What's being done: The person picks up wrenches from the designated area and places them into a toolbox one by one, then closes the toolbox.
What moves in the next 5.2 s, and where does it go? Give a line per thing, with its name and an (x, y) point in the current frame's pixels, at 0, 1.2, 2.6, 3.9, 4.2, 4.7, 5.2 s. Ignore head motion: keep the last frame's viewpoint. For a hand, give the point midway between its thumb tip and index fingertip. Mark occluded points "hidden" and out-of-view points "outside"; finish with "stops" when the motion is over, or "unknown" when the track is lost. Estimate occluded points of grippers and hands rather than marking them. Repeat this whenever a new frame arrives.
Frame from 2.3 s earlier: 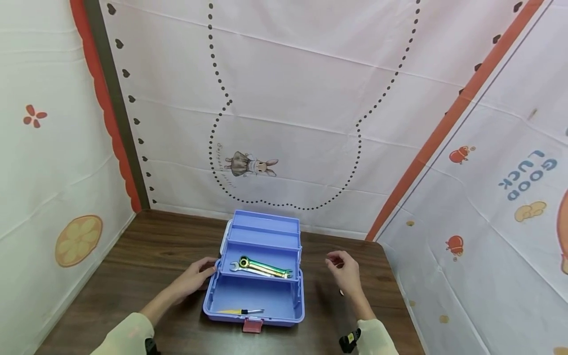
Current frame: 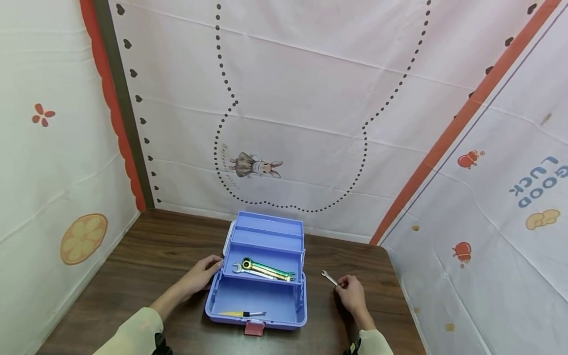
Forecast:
small silver wrench: (335, 282) (336, 281) (294, 255) (258, 267) stops
right hand: (336, 287) (336, 289) (294, 260) (257, 272) stops

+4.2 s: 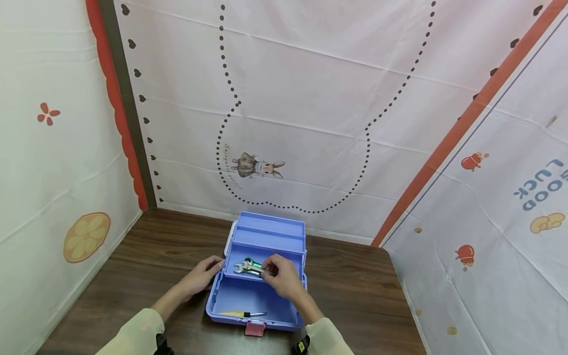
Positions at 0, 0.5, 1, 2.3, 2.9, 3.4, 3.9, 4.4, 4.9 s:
left hand: (221, 265) (221, 264) (221, 265) (212, 240) (223, 244) (223, 247) (223, 245) (223, 241) (219, 235)
right hand: (258, 273) (258, 273) (257, 274) (309, 248) (302, 255) (298, 257) (301, 256) (306, 249) (311, 249)

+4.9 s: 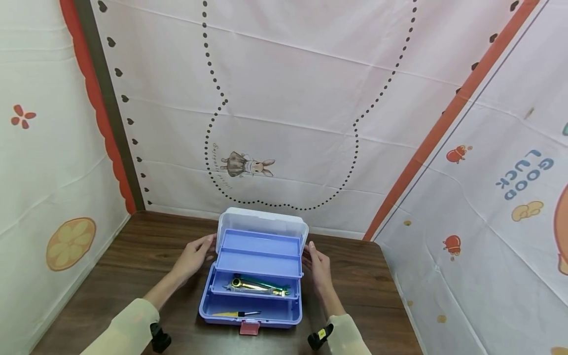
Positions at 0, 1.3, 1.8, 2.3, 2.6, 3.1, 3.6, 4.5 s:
blue toolbox with white lid and pink latch: (256, 274) (255, 282) (257, 276) (259, 263) (260, 258) stops
left hand: (210, 236) (212, 267) (214, 266) (220, 250) (221, 247) stops
right hand: (304, 246) (298, 274) (296, 275) (294, 267) (294, 263) (295, 263) (292, 260) (262, 294)

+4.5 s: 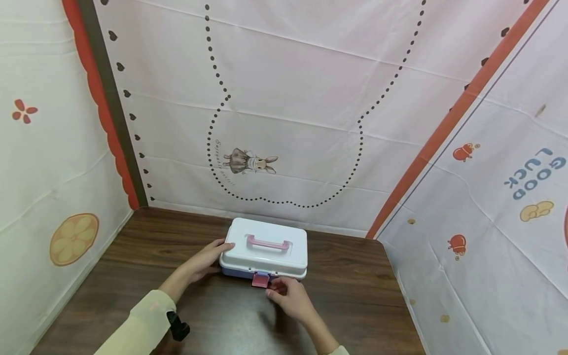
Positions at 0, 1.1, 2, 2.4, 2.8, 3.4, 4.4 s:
right hand: (264, 291) (260, 293) (263, 281) (262, 278) (261, 284) (259, 282) (259, 279)

